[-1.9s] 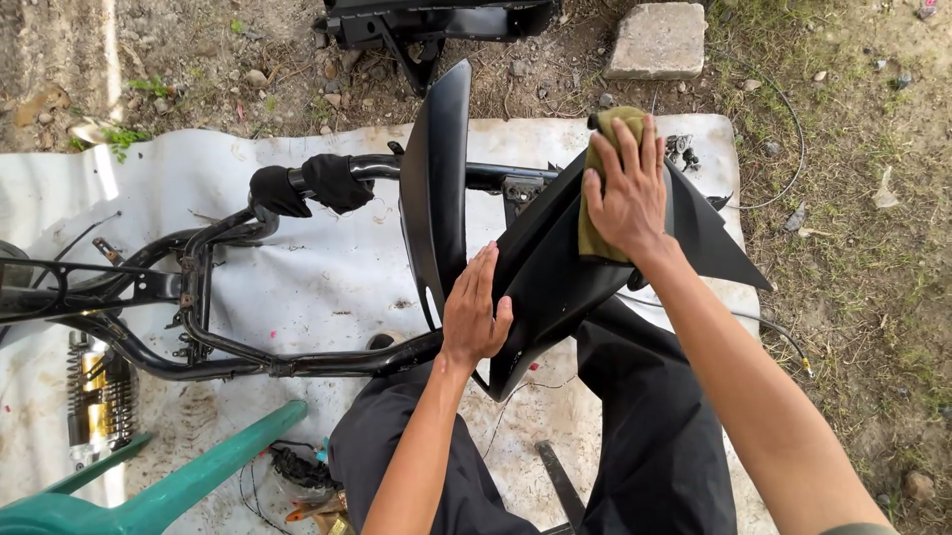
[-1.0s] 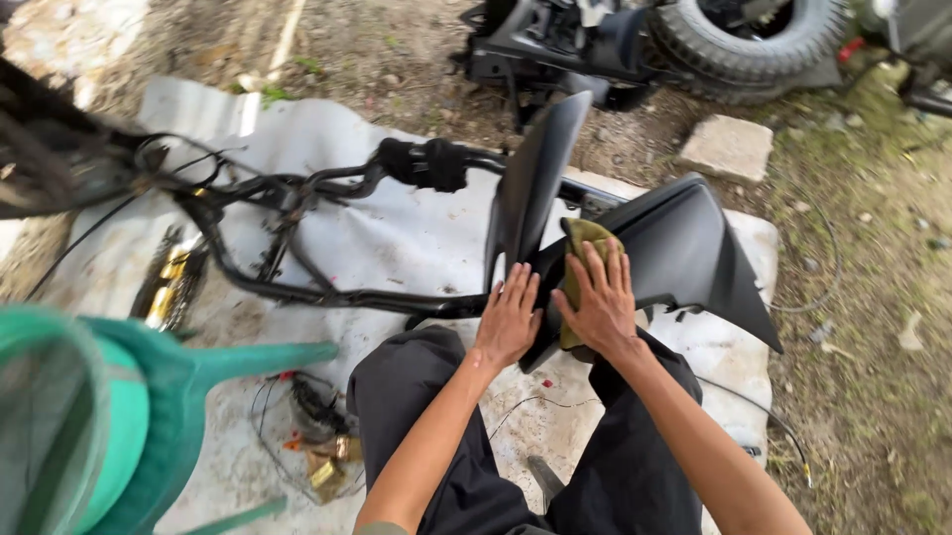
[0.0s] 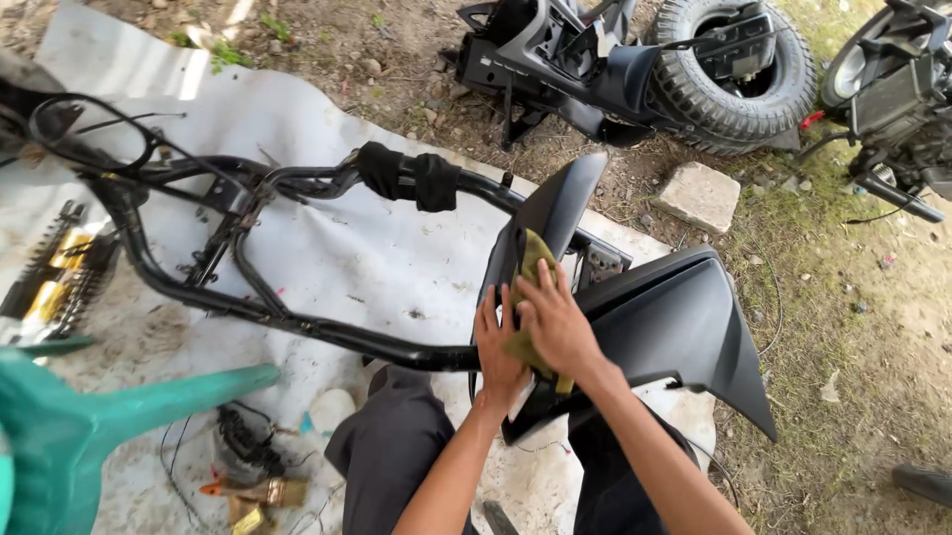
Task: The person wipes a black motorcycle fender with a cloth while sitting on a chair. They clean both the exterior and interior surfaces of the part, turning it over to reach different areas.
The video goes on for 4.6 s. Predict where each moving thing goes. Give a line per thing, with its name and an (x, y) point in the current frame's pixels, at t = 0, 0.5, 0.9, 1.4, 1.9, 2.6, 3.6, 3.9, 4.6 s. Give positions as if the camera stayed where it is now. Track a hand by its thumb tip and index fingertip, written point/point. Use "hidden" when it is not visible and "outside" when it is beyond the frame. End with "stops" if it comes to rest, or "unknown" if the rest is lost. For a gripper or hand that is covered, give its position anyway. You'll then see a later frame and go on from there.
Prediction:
olive green cloth: (533, 297) (552, 236) (565, 212) (681, 261) (587, 345) (584, 345) (592, 348) (684, 286) (594, 346)
black motorcycle fender: (610, 309) (628, 305) (626, 307) (611, 306) (633, 308) (638, 307) (636, 308) (627, 313) (640, 306)
right hand: (531, 299)/(528, 276) (542, 213)/(568, 183) (589, 181)/(598, 169) (708, 240)/(709, 226) (577, 355)/(572, 324) (560, 346)/(565, 324) (574, 339)/(574, 319) (672, 273)/(675, 255) (583, 350)/(586, 327)

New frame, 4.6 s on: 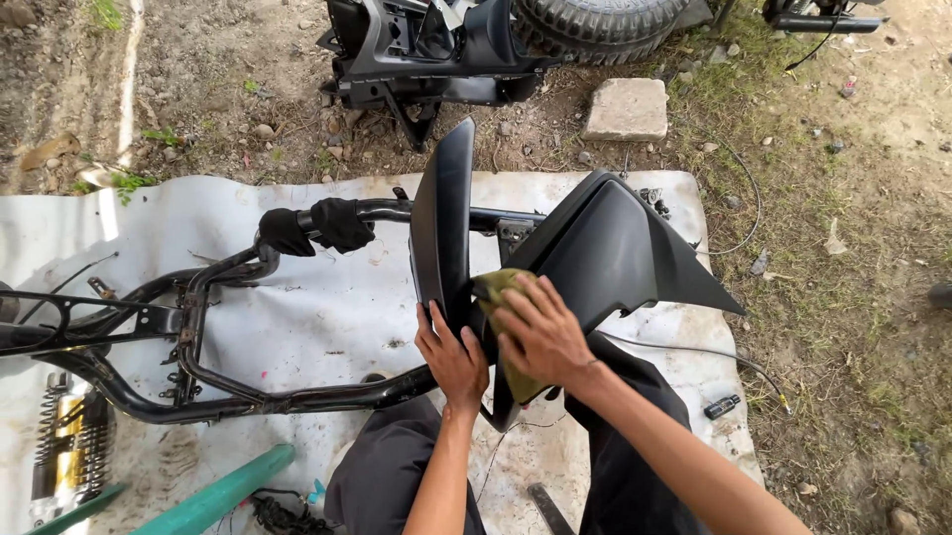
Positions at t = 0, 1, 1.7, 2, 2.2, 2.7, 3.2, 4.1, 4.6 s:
olive green cloth: (512, 327) (533, 308) (515, 318) (546, 275) (590, 219) (517, 309) (571, 252) (499, 328) (532, 280)
right hand: (502, 336)/(499, 311) (521, 310)/(516, 297) (486, 353)/(466, 322) (525, 265)/(516, 244) (576, 202)/(573, 187) (495, 344)/(486, 306) (557, 252)/(549, 220) (484, 369)/(465, 335) (512, 247)/(512, 237)

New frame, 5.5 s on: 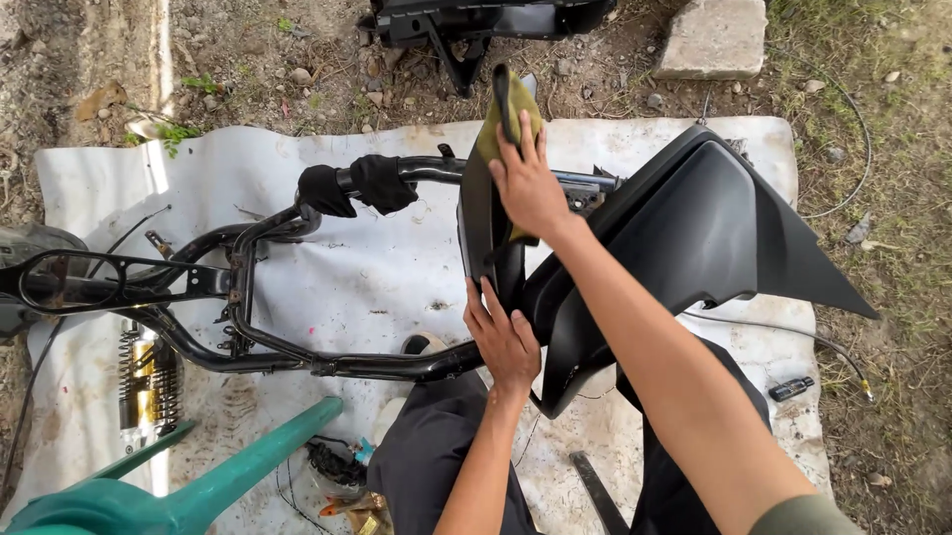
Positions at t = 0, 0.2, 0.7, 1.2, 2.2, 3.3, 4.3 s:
olive green cloth: (509, 141) (544, 108) (560, 277) (679, 151) (673, 151) (727, 146) (592, 294)
black motorcycle fender: (617, 250) (603, 240) (602, 233) (609, 239) (606, 242) (611, 232) (631, 240)
left hand: (514, 309)/(484, 278) (510, 309)/(482, 280) (513, 306)/(481, 277) (513, 306)/(481, 279) (510, 303)/(477, 275) (512, 300)/(477, 273) (541, 363)/(513, 328)
right hand: (493, 160)/(501, 122) (567, 112)/(550, 83) (558, 321)/(549, 290) (659, 159)/(662, 136) (652, 160)/(652, 138) (718, 156)/(725, 127) (608, 346)/(583, 320)

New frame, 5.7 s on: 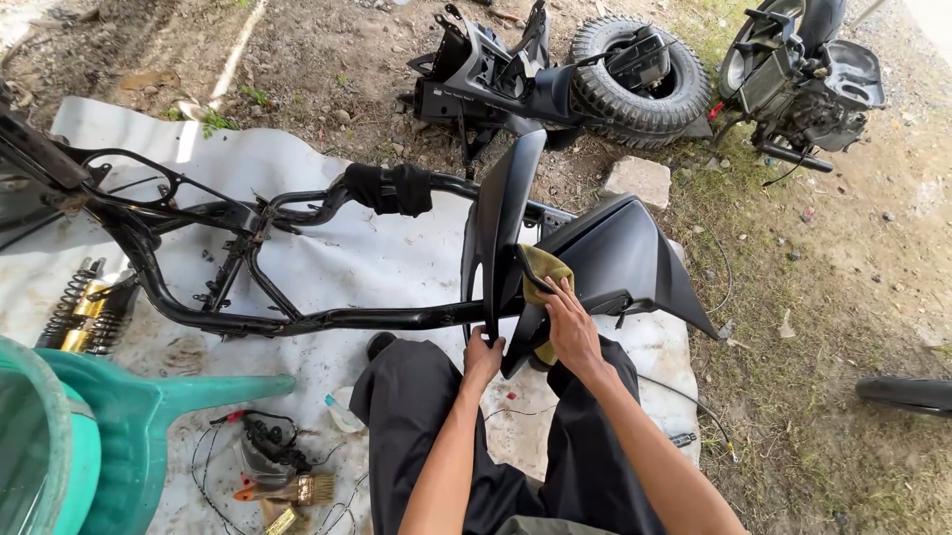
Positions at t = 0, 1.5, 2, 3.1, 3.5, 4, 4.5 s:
olive green cloth: (546, 294) (593, 276) (584, 286) (508, 245) (558, 175) (518, 211) (570, 149)
black motorcycle fender: (568, 256) (543, 237) (547, 247) (565, 237) stops
left hand: (502, 338)/(488, 328) (519, 300)/(509, 283) (508, 318)/(500, 298) (501, 315)/(493, 304) (503, 316)/(496, 307) stops
right hand: (549, 304)/(541, 292) (604, 291)/(597, 281) (599, 287)/(593, 277) (529, 253)/(513, 231) (576, 175)/(568, 158) (530, 233)/(532, 225) (575, 165)/(574, 154)

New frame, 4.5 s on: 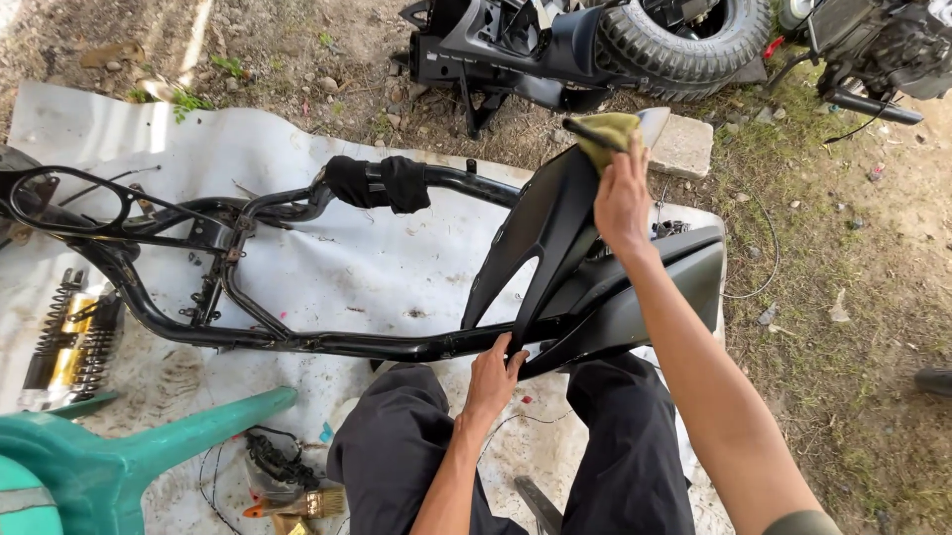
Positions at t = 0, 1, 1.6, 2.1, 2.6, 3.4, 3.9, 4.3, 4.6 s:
olive green cloth: (607, 143) (532, 253) (587, 157) (542, 259) (721, 300) (604, 305) (597, 328) (654, 267) (626, 297)
right hand: (613, 164)/(612, 149) (506, 277)/(512, 256) (590, 166)/(596, 144) (563, 287)/(546, 265) (807, 286)/(779, 275) (579, 328)/(571, 302) (568, 341)/(571, 309) (636, 261)/(649, 244) (595, 292)/(609, 273)

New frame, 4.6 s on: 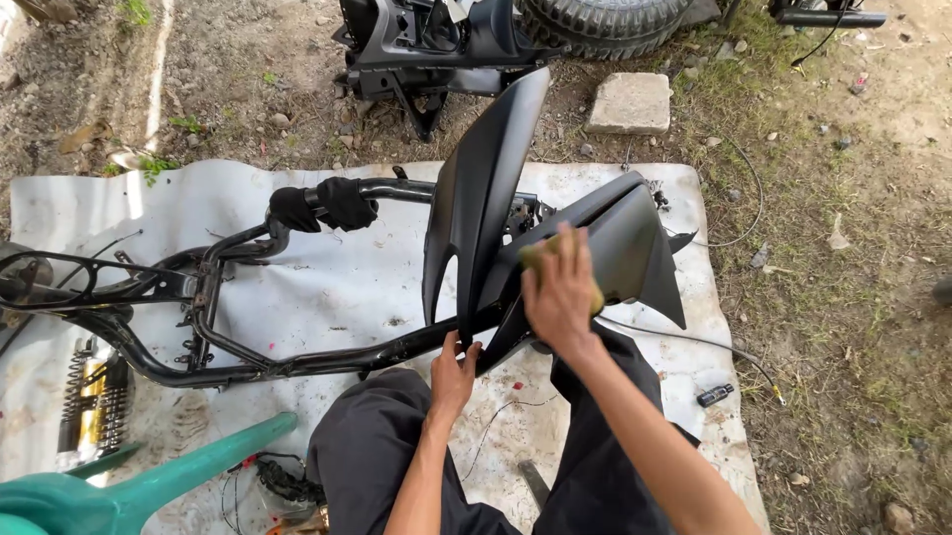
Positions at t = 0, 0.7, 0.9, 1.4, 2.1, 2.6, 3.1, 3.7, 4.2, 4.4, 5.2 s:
olive green cloth: (559, 267) (575, 236) (589, 218) (546, 264) (549, 335) (538, 315) (511, 338) (529, 291) (514, 297) (539, 267) (594, 211)
right hand: (528, 270)/(539, 247) (548, 224)/(559, 197) (570, 203)/(582, 181) (524, 262)/(533, 230) (551, 306)/(540, 304) (556, 304)/(549, 291) (515, 324)/(524, 313) (528, 312)/(531, 280) (510, 311)/(505, 281) (540, 274)/(539, 246) (592, 211)/(603, 189)

